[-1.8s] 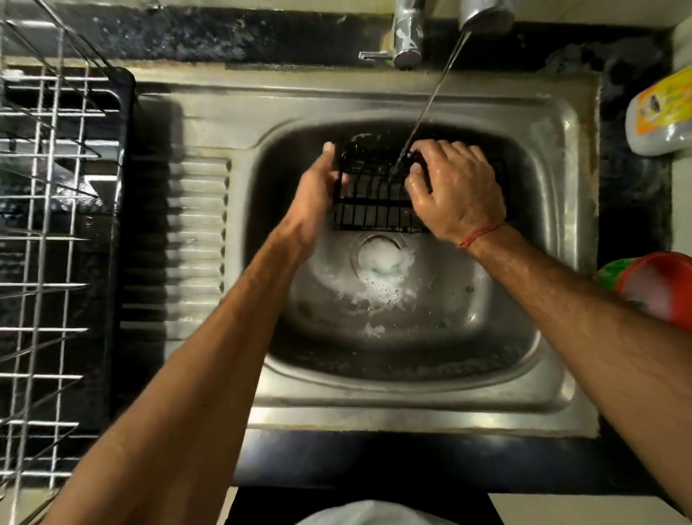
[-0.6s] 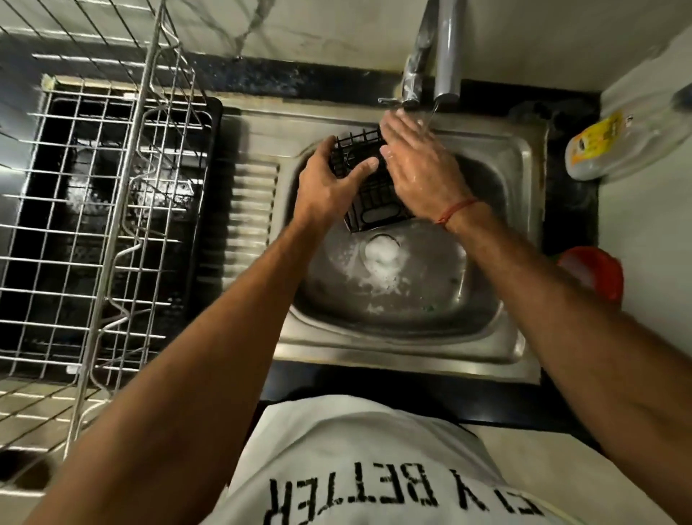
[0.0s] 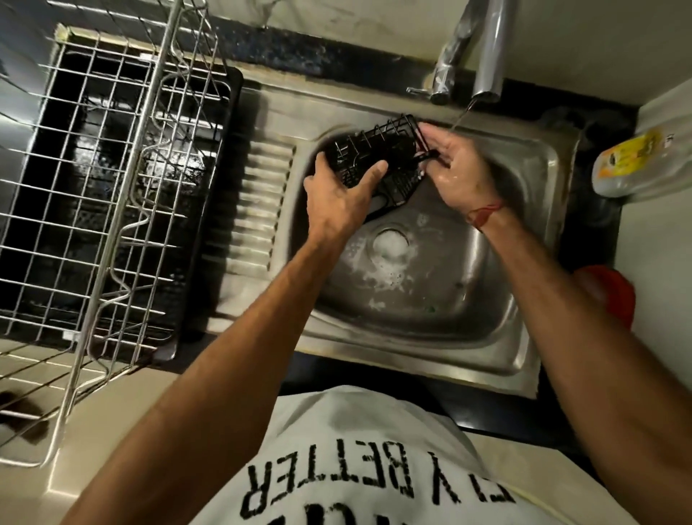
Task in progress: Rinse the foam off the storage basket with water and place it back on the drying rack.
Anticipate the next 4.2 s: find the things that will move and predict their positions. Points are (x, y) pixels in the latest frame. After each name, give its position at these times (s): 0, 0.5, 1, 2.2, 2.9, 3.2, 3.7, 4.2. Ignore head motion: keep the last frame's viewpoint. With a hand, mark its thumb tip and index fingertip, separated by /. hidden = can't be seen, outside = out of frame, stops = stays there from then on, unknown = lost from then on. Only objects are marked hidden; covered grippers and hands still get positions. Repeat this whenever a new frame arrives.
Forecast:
black wire storage basket: (381, 166) (369, 164) (373, 161) (378, 166) (417, 174) (429, 174) (440, 163) (446, 170)
left hand: (390, 158)/(343, 151) (383, 172)/(327, 168) (383, 168)/(327, 166) (386, 187)/(340, 175) (425, 192)/(407, 138) (443, 171)/(433, 118) (467, 195)/(466, 143) (443, 134)/(438, 123)
right hand: (426, 172)/(413, 133) (412, 170)/(409, 172) (414, 157)/(414, 172) (423, 155)/(420, 127) (475, 126)/(462, 132) (469, 120)/(461, 126) (476, 131)/(466, 138) (482, 130)/(470, 131)

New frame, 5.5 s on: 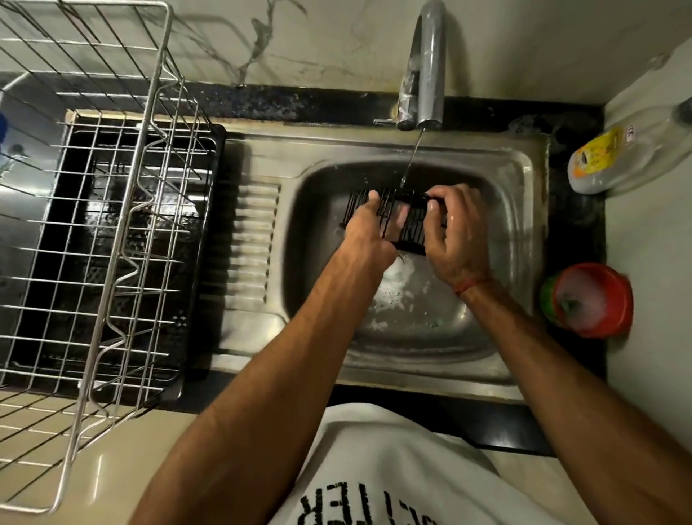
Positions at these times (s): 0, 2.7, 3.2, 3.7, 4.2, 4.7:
black wire storage basket: (402, 220) (388, 186) (390, 187) (393, 202) (379, 212) (392, 201)
left hand: (380, 199)/(385, 213) (349, 199)/(361, 176) (397, 191)/(416, 181) (366, 200)/(371, 193) (345, 213)/(338, 199) (330, 181)/(368, 179)
right hand: (434, 203)/(431, 196) (418, 177)/(430, 142) (430, 183)/(445, 167) (434, 196)/(443, 194) (387, 223)/(395, 191) (431, 205)/(440, 180)

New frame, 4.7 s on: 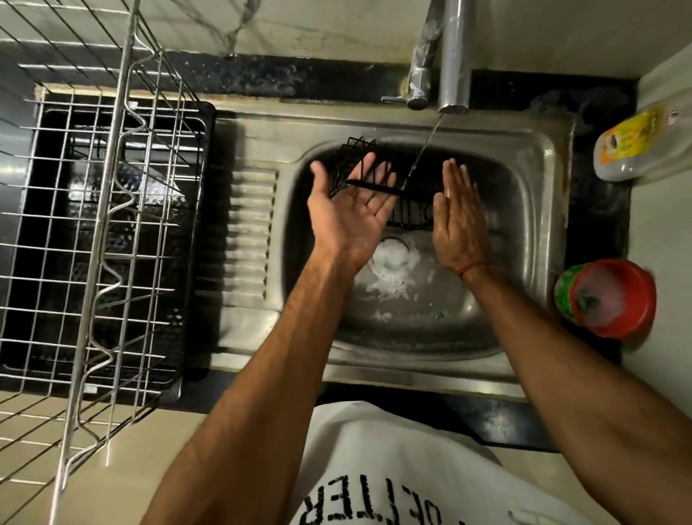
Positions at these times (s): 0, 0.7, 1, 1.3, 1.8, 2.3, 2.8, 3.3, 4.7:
black wire storage basket: (400, 189) (404, 162) (425, 173) (426, 176) (451, 194) (429, 242) (421, 242) (454, 217) (423, 190)
left hand: (333, 169)/(375, 166) (439, 159)/(445, 150) (385, 158)/(401, 159) (365, 160)/(392, 159) (394, 214)/(428, 201) (382, 246)/(390, 263) (370, 250)/(382, 261) (423, 232)/(445, 223) (348, 192)/(365, 180)
right hand: (442, 194)/(452, 165) (448, 157)/(450, 137) (464, 159)/(452, 161) (459, 171)/(448, 176) (502, 209)/(506, 186) (416, 211)/(433, 195) (385, 204)/(393, 179) (447, 174)/(443, 179) (504, 188)/(468, 150)

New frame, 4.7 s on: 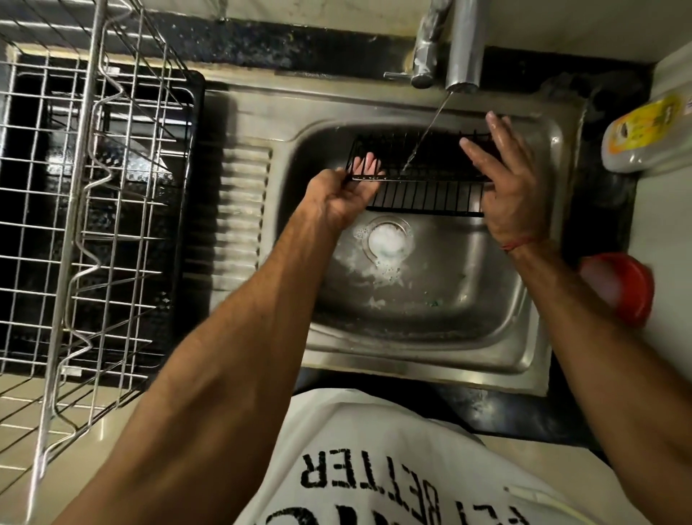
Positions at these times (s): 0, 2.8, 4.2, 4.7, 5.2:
black wire storage basket: (424, 175) (468, 181) (373, 222) (376, 216) (388, 221)
left hand: (346, 175)/(364, 163) (402, 165)/(428, 159) (348, 213)/(343, 239) (351, 206)/(353, 232) (364, 202)/(355, 232)
right hand: (508, 176)/(473, 134) (517, 170)/(490, 161) (398, 185)/(420, 161) (377, 177)/(384, 151) (379, 178)/(397, 156)

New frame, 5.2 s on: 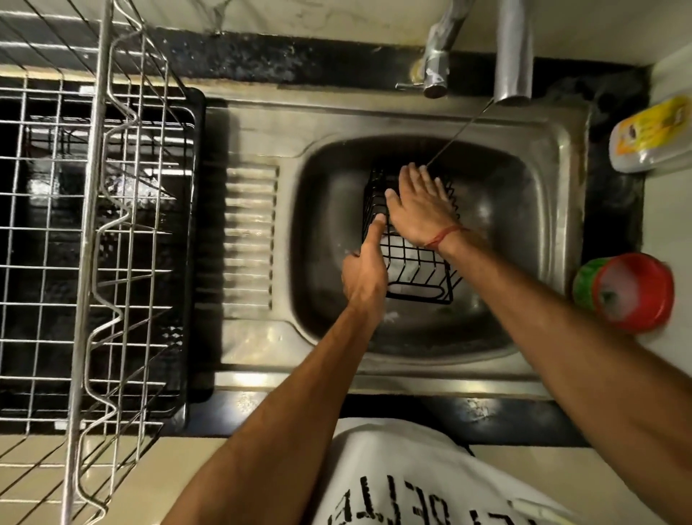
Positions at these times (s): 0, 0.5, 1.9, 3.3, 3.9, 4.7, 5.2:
black wire storage basket: (411, 236) (405, 238) (407, 249) (415, 261) (408, 254) (455, 247) (425, 276)
chrome tap handle: (409, 87) (409, 87) (409, 87) (434, 83) (436, 88) (440, 96) (440, 96)
left hand: (381, 216)/(366, 245) (358, 221)/(369, 238) (364, 257)/(359, 242) (424, 145)/(441, 71) (380, 253)/(374, 223) (371, 223)/(379, 221) (429, 256)/(360, 210)
right hand: (391, 190)/(405, 166) (378, 195)/(412, 167) (432, 226)/(428, 224) (494, 138)/(519, 79) (435, 247)/(449, 216) (467, 254)/(438, 257) (447, 213)/(463, 196)

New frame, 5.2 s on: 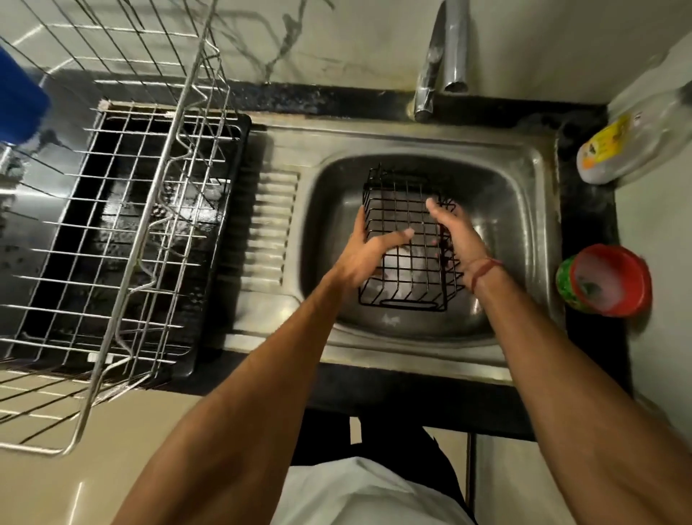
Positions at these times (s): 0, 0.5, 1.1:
black wire storage basket: (409, 240) (340, 232) outside
left hand: (414, 231)/(363, 206) (346, 186)/(328, 164) outside
right hand: (429, 196)/(449, 197) (389, 152)/(394, 163) outside

